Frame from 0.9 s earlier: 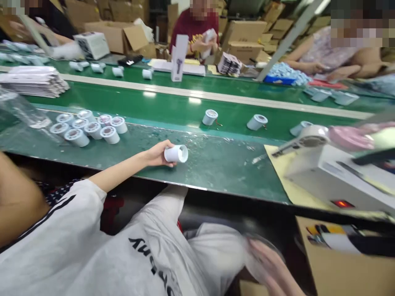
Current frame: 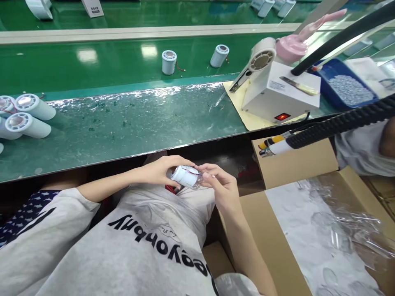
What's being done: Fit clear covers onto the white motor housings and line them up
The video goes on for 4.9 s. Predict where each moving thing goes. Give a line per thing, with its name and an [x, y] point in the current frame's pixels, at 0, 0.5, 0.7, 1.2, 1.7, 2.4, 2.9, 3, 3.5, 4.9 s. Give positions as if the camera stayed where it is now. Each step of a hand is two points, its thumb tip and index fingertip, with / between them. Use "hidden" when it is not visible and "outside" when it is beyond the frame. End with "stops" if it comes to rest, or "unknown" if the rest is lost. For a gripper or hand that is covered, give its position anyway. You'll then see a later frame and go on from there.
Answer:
white motor housing: [186, 176] [186, 177] [187, 179] [189, 181] [190, 183] [190, 182] [192, 189] [192, 191] [192, 189] hidden
clear plastic cover: [193, 178] [194, 179] [194, 182] [195, 183] [196, 185] [197, 184] [198, 192] [198, 194] [197, 191] hidden
left hand: [182, 190]/[196, 168] [184, 194]/[198, 165] [182, 196]/[199, 168] [182, 197]/[201, 171] [181, 199]/[202, 174] [184, 195]/[199, 171] [179, 198]/[204, 166] [180, 201]/[204, 172] [184, 205]/[201, 174] unknown
right hand: [201, 172]/[202, 181] [192, 191]/[194, 175] [192, 193]/[196, 175] [198, 188]/[198, 173] [206, 178]/[195, 179] [203, 181]/[199, 177] [198, 200]/[200, 191] [198, 202]/[200, 193] [193, 204]/[197, 183] unknown

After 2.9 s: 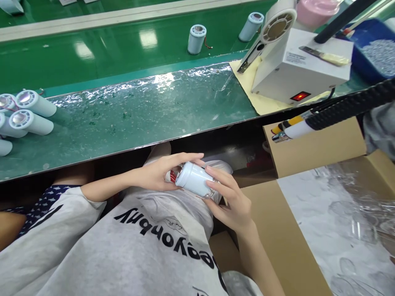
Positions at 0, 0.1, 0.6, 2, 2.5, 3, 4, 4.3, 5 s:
white motor housing: [196, 179] [196, 181] [197, 180] hidden [188, 31] stops
white motor housing: [31, 123] [31, 123] [31, 123] hidden [29, 134] [114, 151] [189, 171] [190, 169] [190, 175]
clear plastic cover: [202, 183] [203, 184] [202, 182] hidden [188, 34] stops
clear plastic cover: hidden hidden hidden hidden hidden [212, 185] [197, 173] [197, 171] [198, 176]
left hand: [183, 189]/[208, 154] [184, 192]/[209, 161] [188, 196]/[206, 164] unknown
right hand: [203, 191]/[204, 181] [203, 193]/[204, 183] [198, 195]/[201, 173] unknown

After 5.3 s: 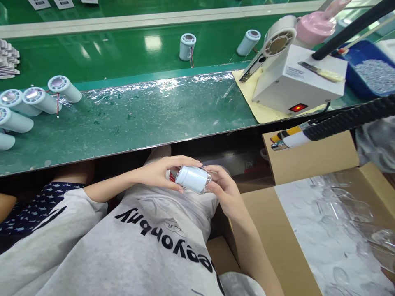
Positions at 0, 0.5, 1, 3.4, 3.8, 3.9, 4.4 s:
white motor housing: [193, 179] [193, 181] [194, 180] [165, 53] stops
white motor housing: [65, 89] [65, 89] [65, 89] [75, 110] [103, 111] [130, 120] [182, 170]
clear plastic cover: [199, 181] [199, 183] [200, 182] [165, 56] stops
clear plastic cover: hidden hidden hidden hidden [235, 166] [219, 170] [204, 168]
left hand: [185, 195]/[204, 167] [184, 198]/[204, 169] [186, 194]/[202, 168] [85, 106]/[68, 112] [118, 116]/[107, 103] [136, 123]/[128, 112] [192, 172]/[194, 169]
right hand: [204, 180]/[201, 171] [211, 170]/[197, 176] [209, 167]/[186, 187] unknown

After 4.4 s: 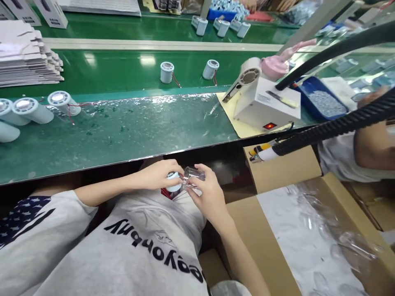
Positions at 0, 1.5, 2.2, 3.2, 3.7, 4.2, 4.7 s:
white motor housing: [173, 181] [185, 184] [238, 163] [224, 185] [216, 186] [210, 188] [207, 193]
clear plastic cover: [194, 178] [191, 186] [239, 167] [230, 190] [225, 191] [220, 192] [217, 197]
left hand: [183, 183]/[184, 180] [179, 199]/[192, 170] [251, 162]/[245, 157] [228, 192]/[219, 172] [212, 199]/[212, 173] [206, 203]/[222, 177] [200, 208]/[223, 185]
right hand: [185, 184]/[184, 183] [190, 198]/[194, 183] [234, 172]/[242, 168] [221, 194]/[226, 187] [221, 201]/[231, 190] [215, 202]/[226, 191] [214, 206]/[220, 189]

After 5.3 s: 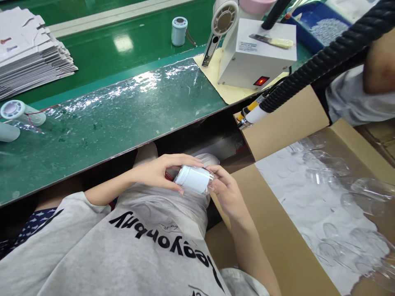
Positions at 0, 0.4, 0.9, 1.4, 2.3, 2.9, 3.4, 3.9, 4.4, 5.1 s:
white motor housing: [193, 179] [193, 181] [193, 177] [193, 179] [182, 156] [124, 43] [135, 45] stops
white motor housing: [23, 113] [23, 113] [23, 113] [23, 113] [23, 113] [23, 113] [24, 126] [123, 141] [162, 161] [175, 167]
clear plastic cover: [200, 182] [200, 184] [199, 179] [198, 180] [186, 159] [126, 46] [135, 48] stops
clear plastic cover: hidden hidden hidden hidden hidden hidden hidden [199, 170] [190, 165] [183, 169]
left hand: [185, 196]/[207, 168] [182, 199]/[206, 167] [187, 193]/[202, 166] [183, 199]/[204, 167] [183, 154]/[184, 138] [143, 46]/[124, 40] [40, 121]/[29, 111] [116, 121]/[129, 136] [174, 153]/[175, 161] [177, 183]/[185, 158]
right hand: [211, 178]/[204, 172] [212, 169]/[195, 176] [206, 169]/[190, 181] [200, 192]/[199, 170] [216, 182]/[226, 161] unknown

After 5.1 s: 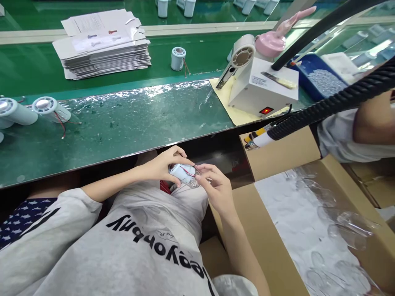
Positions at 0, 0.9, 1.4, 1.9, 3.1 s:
white motor housing: [183, 173] [189, 178] [189, 181] [189, 183] [191, 177]
left hand: [183, 190]/[193, 167] [183, 196]/[202, 169] [182, 198]/[202, 173] [180, 200]/[201, 175] [185, 192]/[196, 166]
right hand: [194, 175]/[195, 183] [192, 193]/[197, 176] [195, 195]/[198, 176] [201, 185]/[197, 177] [193, 200]/[203, 167]

